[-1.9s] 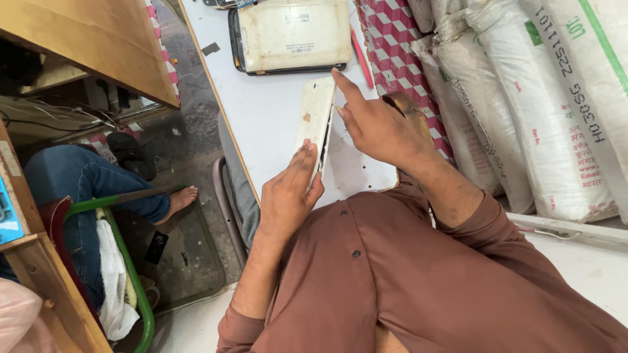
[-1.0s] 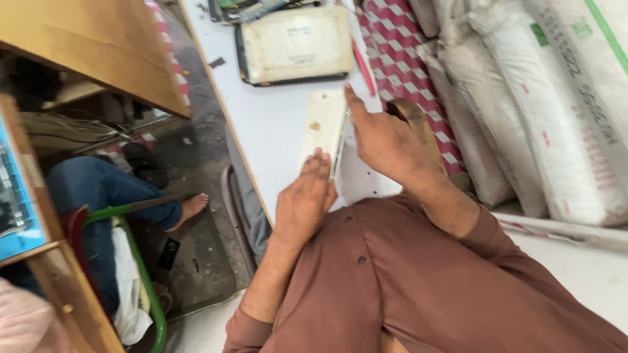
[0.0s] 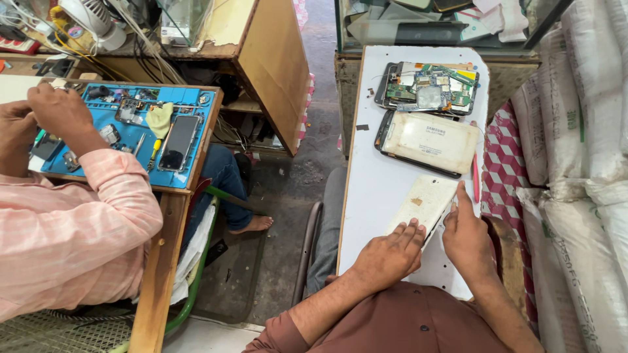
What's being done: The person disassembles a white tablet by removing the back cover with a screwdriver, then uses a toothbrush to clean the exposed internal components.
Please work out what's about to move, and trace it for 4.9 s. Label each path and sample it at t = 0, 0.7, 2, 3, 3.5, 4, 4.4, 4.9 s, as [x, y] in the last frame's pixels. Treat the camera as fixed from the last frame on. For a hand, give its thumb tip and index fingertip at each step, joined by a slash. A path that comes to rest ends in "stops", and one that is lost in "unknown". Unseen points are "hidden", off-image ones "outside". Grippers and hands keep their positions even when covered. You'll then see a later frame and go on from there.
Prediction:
small white tablet: [420, 213] [419, 212] [415, 216] [414, 230] [423, 227] [415, 226] [416, 225] [417, 217]
green and black screwdriver: hidden hidden hidden [462, 265] [465, 242] [475, 269] [470, 258] [463, 244]
left hand: [415, 251]/[417, 227] [414, 252]/[416, 227] [412, 254]/[412, 231] [397, 258]/[407, 238] [400, 250]/[420, 222] [398, 264]/[427, 227] [402, 253]/[423, 230] [420, 244]/[419, 214]
right hand: [452, 210]/[463, 182] [457, 204]/[464, 182] [446, 205]/[451, 181] [453, 227]/[460, 203] [451, 241]/[462, 206] [452, 234]/[462, 203] [455, 228]/[464, 201] [455, 225]/[462, 200]

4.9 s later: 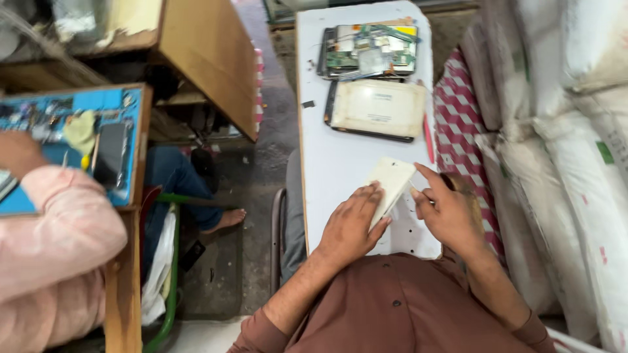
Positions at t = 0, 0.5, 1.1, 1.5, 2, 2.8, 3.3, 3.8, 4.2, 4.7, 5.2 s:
green and black screwdriver: [427, 212] [418, 200] [405, 200] [410, 195] [416, 188] hidden hidden [426, 182] [415, 190] [407, 191] hidden
left hand: [386, 221]/[380, 191] [387, 194]/[385, 171] [388, 189]/[385, 169] [387, 191]/[384, 172] [387, 190]/[384, 170] [387, 189]/[383, 171] [388, 191]/[383, 176] [387, 189]/[385, 169] stops
right hand: [416, 195]/[420, 167] [402, 195]/[405, 163] [398, 191]/[407, 162] [402, 188]/[408, 157] [407, 184]/[407, 160] [419, 178]/[425, 177] [424, 185]/[419, 176] [413, 179]/[427, 183] [407, 181]/[397, 169] [401, 181]/[411, 155] [411, 180]/[415, 156]

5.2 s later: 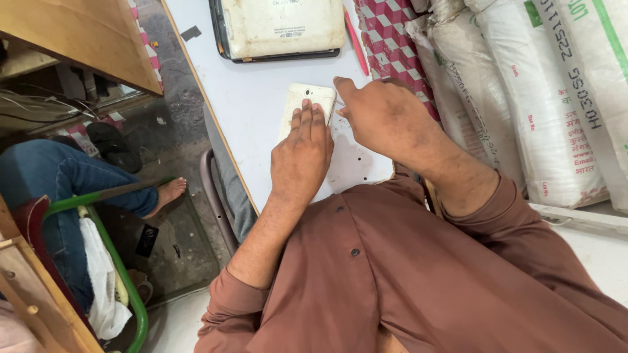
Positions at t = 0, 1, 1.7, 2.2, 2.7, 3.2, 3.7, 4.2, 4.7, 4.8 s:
small white tablet: [302, 134] [304, 137] [302, 135] [293, 130] [292, 143] [295, 143] [302, 145] [301, 152] [308, 155] [308, 156]
green and black screwdriver: hidden hidden hidden hidden hidden hidden [357, 123] [361, 135] [365, 150] [364, 147]
left hand: [326, 130]/[314, 107] [322, 128]/[312, 104] [323, 127]/[309, 106] [313, 133]/[305, 104] [321, 140]/[310, 117] [325, 144]/[313, 122] [323, 138]/[310, 117] [319, 152]/[315, 129] [324, 153]/[314, 133] [325, 152]/[314, 129]
right hand: [346, 113]/[344, 81] [363, 110]/[358, 103] [330, 110]/[323, 88] [336, 104]/[325, 80] [341, 106]/[342, 105] [341, 129]/[343, 121] [352, 130]/[338, 101] [353, 147]/[357, 144] [359, 155]/[340, 126] [360, 154]/[339, 129]

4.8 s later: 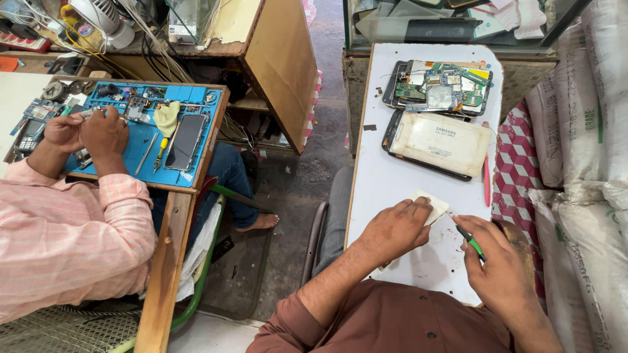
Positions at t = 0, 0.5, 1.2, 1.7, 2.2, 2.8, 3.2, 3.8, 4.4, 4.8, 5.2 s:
small white tablet: [409, 227] [409, 228] [412, 233] [408, 237] stops
green and black screwdriver: [470, 240] [461, 227] [467, 239] [472, 248] [463, 266] [461, 255] [462, 255] [461, 247] hidden hidden hidden
left hand: [426, 231]/[425, 210] [421, 230]/[434, 201] [426, 239]/[439, 210] [421, 240]/[445, 210] [432, 241]/[449, 215] [434, 246]/[457, 216] [430, 245]/[453, 214] [434, 244]/[451, 213] [429, 242]/[443, 208] stops
right hand: [464, 244]/[456, 217] [456, 236]/[456, 220] [466, 239]/[465, 230] [467, 245]/[463, 232] [466, 257]/[454, 241] [459, 258]/[459, 241] [459, 260]/[459, 243] [459, 251]/[460, 234] [460, 246]/[457, 227] [465, 246]/[460, 236] [459, 254]/[456, 250]

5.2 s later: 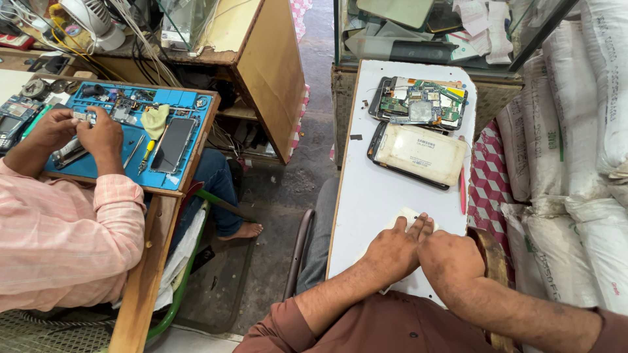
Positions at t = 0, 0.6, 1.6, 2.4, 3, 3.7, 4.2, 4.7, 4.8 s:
small white tablet: [395, 245] [391, 245] [394, 243] [395, 242] [393, 241] [392, 226] [397, 221] [404, 224] [405, 223]
green and black screwdriver: hidden hidden [456, 266] [450, 259] [461, 255] [474, 250] [476, 234] stops
left hand: [418, 246]/[426, 218] [414, 247]/[426, 222] [422, 248]/[424, 219] [418, 244]/[420, 217] [418, 243]/[420, 216] [405, 230]/[411, 204] [411, 218]/[417, 196] [415, 225]/[424, 202] [416, 226]/[424, 203]
right hand: [444, 260]/[441, 256] [454, 262]/[452, 256] [445, 268]/[447, 244] [442, 257]/[442, 250] [445, 244]/[432, 231] [464, 246]/[461, 231] [472, 242]/[469, 226] [467, 232]/[479, 217] [466, 231]/[480, 215]

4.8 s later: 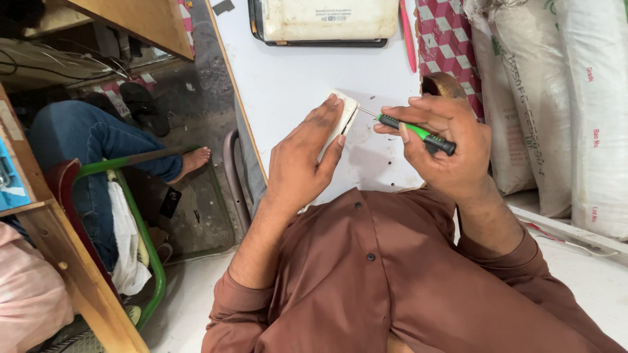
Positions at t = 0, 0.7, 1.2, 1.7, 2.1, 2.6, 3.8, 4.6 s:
small white tablet: [325, 140] [325, 150] [331, 168] [324, 168] [330, 164] [319, 156] [318, 158] [314, 154]
green and black screwdriver: [411, 130] [389, 126] [395, 134] [379, 132] [397, 150] [412, 111] [408, 142] [413, 138]
left hand: [340, 138]/[341, 102] [344, 144]/[341, 113] [351, 156]/[348, 119] [344, 155]/[341, 119] [346, 152]/[344, 117] [340, 146]/[341, 115] [334, 164]/[333, 130] [326, 152]/[328, 128]
right hand: [401, 125]/[413, 97] [379, 127]/[392, 103] [372, 138]/[373, 118] [357, 134]/[352, 119] [370, 143]/[366, 134] [413, 105]/[397, 102] [399, 138]/[391, 138] [400, 133]/[396, 138]

